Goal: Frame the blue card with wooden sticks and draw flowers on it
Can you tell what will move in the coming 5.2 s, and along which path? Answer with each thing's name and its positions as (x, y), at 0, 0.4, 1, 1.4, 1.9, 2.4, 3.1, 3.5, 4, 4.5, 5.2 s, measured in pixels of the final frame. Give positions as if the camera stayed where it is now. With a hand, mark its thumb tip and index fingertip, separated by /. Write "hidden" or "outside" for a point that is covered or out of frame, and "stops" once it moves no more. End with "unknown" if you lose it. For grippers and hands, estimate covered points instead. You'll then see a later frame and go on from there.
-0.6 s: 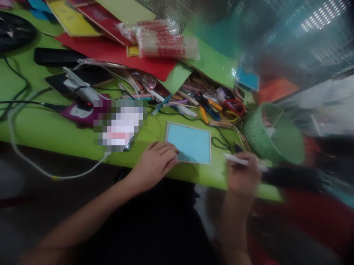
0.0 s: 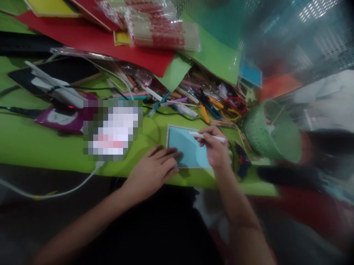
white marker with pink end: (208, 137) (198, 136) stops
right hand: (203, 134)/(201, 134) (193, 135)/(195, 136) (190, 134)/(193, 136) stops

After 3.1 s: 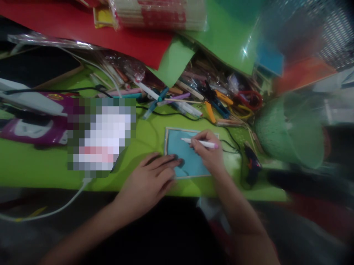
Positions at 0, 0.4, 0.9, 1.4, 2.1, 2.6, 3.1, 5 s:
white marker with pink end: (200, 143) (200, 143) (200, 143) (201, 143) (201, 143) (211, 146) (204, 159) hidden
left hand: (175, 177)/(176, 176) (175, 177)/(176, 176) (175, 178)/(175, 177) (175, 178)/(176, 176) (175, 178)/(175, 177) (169, 166)/(171, 167) (175, 162)/(179, 159) (185, 169)/(190, 163)
right hand: (192, 140)/(195, 142) (192, 140)/(195, 142) (192, 140)/(195, 143) (193, 140)/(195, 143) (193, 140)/(195, 142) (204, 143)/(205, 144) (197, 161)/(199, 159) (311, 233)/(294, 220)

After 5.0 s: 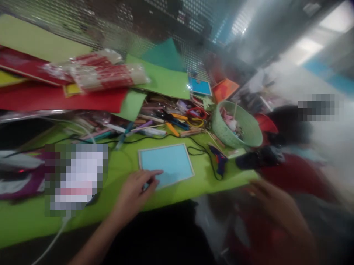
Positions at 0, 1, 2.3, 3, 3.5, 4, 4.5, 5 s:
purple pen: (144, 126) (146, 124) (186, 147) (168, 154) stops
left hand: (158, 179)/(162, 173) (143, 172)/(148, 166) (159, 184)/(160, 186) (157, 185)/(158, 187) (156, 185)/(159, 187) (156, 185)/(158, 186) (156, 185)/(155, 187) (156, 185)/(155, 187)
right hand: (253, 189)/(245, 186) (153, 123)/(150, 121) (182, 142)/(177, 146) (160, 152)/(165, 153) stops

